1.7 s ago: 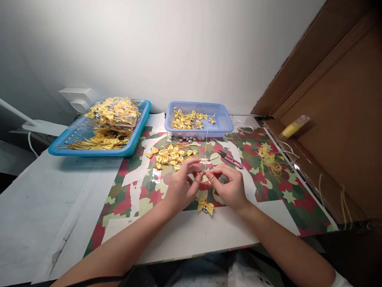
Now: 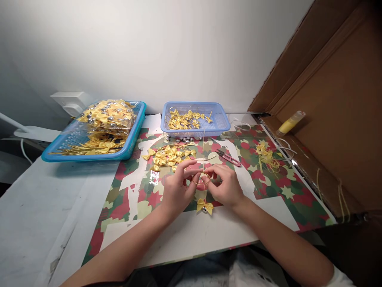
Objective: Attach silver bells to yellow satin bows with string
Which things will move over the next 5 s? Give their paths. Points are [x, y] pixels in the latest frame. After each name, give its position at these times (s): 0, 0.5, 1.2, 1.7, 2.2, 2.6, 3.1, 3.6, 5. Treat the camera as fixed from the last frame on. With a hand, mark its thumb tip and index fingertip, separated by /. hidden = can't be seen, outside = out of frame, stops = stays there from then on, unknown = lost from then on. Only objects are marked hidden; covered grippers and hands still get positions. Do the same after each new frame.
yellow satin bow with silver bell: [205, 206] [205, 206] [205, 206] [205, 207] [207, 208] [208, 206] [203, 179] stops
gold cord loop: [201, 179] [203, 180] [204, 181] [201, 202] [202, 203] hidden hidden hidden hidden
needle with yellow thread: [204, 158] [204, 158] [203, 159] [204, 166] [204, 169] [205, 168] [203, 153] stops
left hand: [199, 175]/[196, 165] [201, 176]/[200, 164] [204, 179]/[203, 179] [206, 201]/[190, 212] [206, 205]/[192, 215] [207, 207]/[192, 216] [202, 176]/[197, 189] [203, 178]/[199, 190] [202, 181]/[194, 190]
right hand: [204, 176]/[204, 178] [208, 177]/[208, 185] [209, 177]/[211, 187] [213, 176]/[215, 183] [218, 209]/[218, 215] [212, 201]/[214, 205] [207, 178]/[211, 184] [208, 180]/[210, 186] [207, 175]/[210, 183]

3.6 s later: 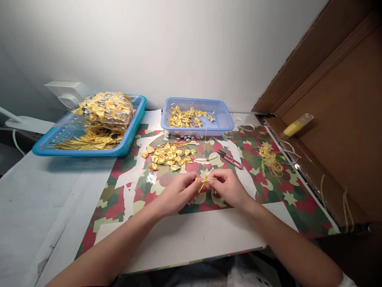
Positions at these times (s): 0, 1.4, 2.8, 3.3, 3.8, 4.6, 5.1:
yellow satin bow with silver bell: [205, 183] [202, 182] [202, 185] [196, 185] [178, 162] [191, 167] [195, 171]
needle with yellow thread: [205, 155] [203, 156] hidden hidden hidden [201, 175] hidden
left hand: [204, 180]/[198, 193] [203, 183]/[193, 192] [197, 187]/[196, 193] [194, 186]/[190, 192] [181, 161]/[174, 171] [190, 168]/[188, 176] [194, 169]/[187, 180]

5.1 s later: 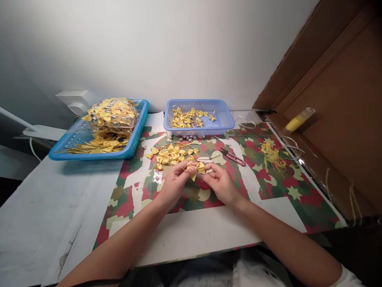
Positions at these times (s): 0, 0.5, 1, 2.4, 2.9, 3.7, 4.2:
right hand: [200, 174]/[205, 178] [200, 175]/[205, 179] [203, 170]/[207, 175] [197, 188]/[208, 198] [204, 177]/[217, 184] [203, 177]/[216, 183] [210, 171]/[224, 178]

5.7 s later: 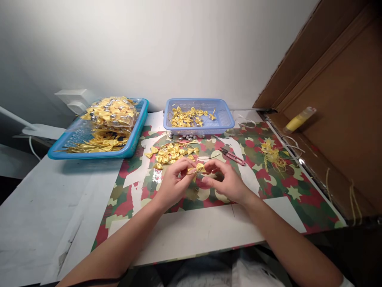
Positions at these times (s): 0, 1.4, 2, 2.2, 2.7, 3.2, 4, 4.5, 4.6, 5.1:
yellow satin bow with silver bell: [200, 169] [183, 186] [129, 176] [134, 178] [151, 159] [180, 156] [215, 208] [199, 167] [200, 167] [200, 171]
gold cord loop: hidden [160, 203] [105, 174] [115, 173] hidden hidden [196, 198] [194, 180] [194, 177] [193, 168]
needle with yellow thread: hidden [203, 173] [204, 170] [199, 174] [216, 184] [220, 159] [220, 173] [214, 156] [210, 168] [207, 173]
left hand: [197, 169]/[193, 179] [174, 185]/[171, 203] [126, 177]/[123, 189] [134, 177]/[131, 186] [154, 159]/[150, 169] [177, 154]/[177, 160] [212, 204]/[202, 213] [198, 166]/[191, 175] [197, 166]/[190, 175] [198, 168]/[192, 180]
right hand: [202, 177]/[205, 172] [216, 155]/[210, 163] [267, 142]/[276, 153] [259, 145]/[266, 156] [272, 153]/[276, 167] [248, 141]/[253, 147] [225, 143]/[222, 142] [223, 157]/[218, 158] [218, 168]/[213, 170] [214, 175]/[208, 179]

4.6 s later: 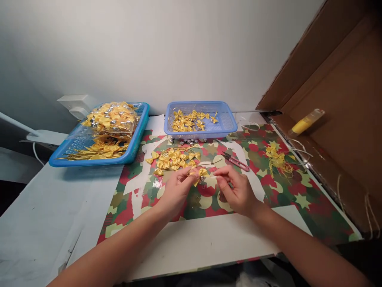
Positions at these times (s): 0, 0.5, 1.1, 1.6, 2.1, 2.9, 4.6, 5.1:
yellow satin bow with silver bell: [202, 175] [202, 178] [203, 181] [203, 183] [204, 182] [206, 187] [195, 169] [194, 173]
gold cord loop: [195, 187] [194, 176] hidden hidden hidden hidden hidden hidden
needle with yellow thread: [212, 175] [209, 181] [209, 183] [209, 185] hidden hidden hidden hidden
left hand: [199, 173]/[192, 183] [200, 176]/[193, 188] [201, 178]/[193, 190] [201, 182]/[195, 189] [206, 182]/[198, 192] [205, 186]/[203, 195] [196, 170]/[190, 180] [195, 174]/[190, 182]
right hand: [220, 176]/[216, 177] [216, 183]/[211, 187] [216, 185]/[211, 189] [215, 185]/[211, 190] [211, 187]/[215, 190] [213, 181]/[206, 183] unknown

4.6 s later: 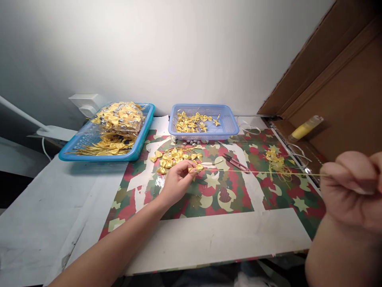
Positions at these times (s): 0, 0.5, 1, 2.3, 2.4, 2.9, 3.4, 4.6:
yellow satin bow with silver bell: [198, 168] [196, 172] [201, 173] [207, 188] [207, 186] [207, 189] [208, 181] [208, 179]
left hand: [198, 169]/[192, 178] [197, 173]/[192, 180] [200, 174]/[192, 182] [205, 183]/[202, 188] [205, 181]/[201, 187] [211, 186]/[200, 187] [208, 178]/[201, 183] [205, 176]/[202, 183]

